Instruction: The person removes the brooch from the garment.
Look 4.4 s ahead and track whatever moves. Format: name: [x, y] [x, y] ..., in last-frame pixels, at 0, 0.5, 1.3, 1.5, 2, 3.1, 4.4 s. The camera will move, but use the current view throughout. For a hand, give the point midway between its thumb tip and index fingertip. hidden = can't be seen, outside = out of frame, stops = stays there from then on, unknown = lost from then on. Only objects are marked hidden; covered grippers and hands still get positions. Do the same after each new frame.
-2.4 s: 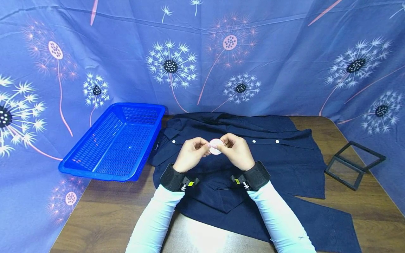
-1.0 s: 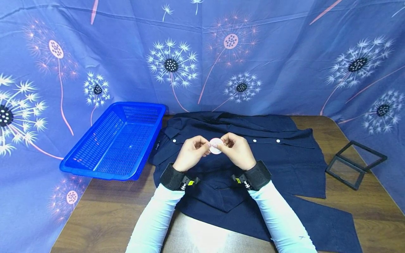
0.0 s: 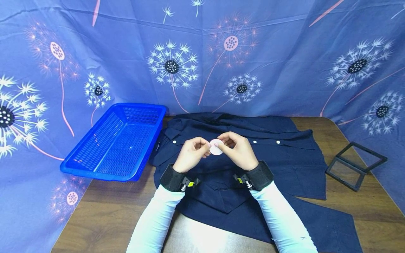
round red and pink brooch: [216, 147] [215, 146] [213, 145] [213, 144] [213, 144] [216, 143] [253, 135]
left hand: [214, 147] [213, 146] [210, 144] [210, 144] [211, 144] [211, 143] [201, 143]
right hand: [221, 142] [229, 140] [223, 148] [223, 148] [223, 149] [227, 144] [264, 135]

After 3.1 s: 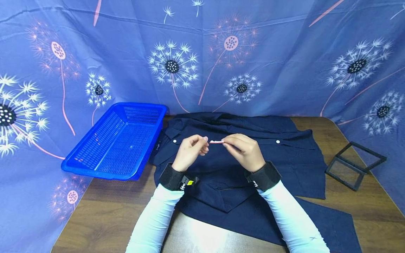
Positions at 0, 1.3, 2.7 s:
round red and pink brooch: [216, 142] [253, 135] [319, 148]
left hand: [211, 142] [201, 142] unknown
right hand: [227, 143] [264, 134] [333, 148]

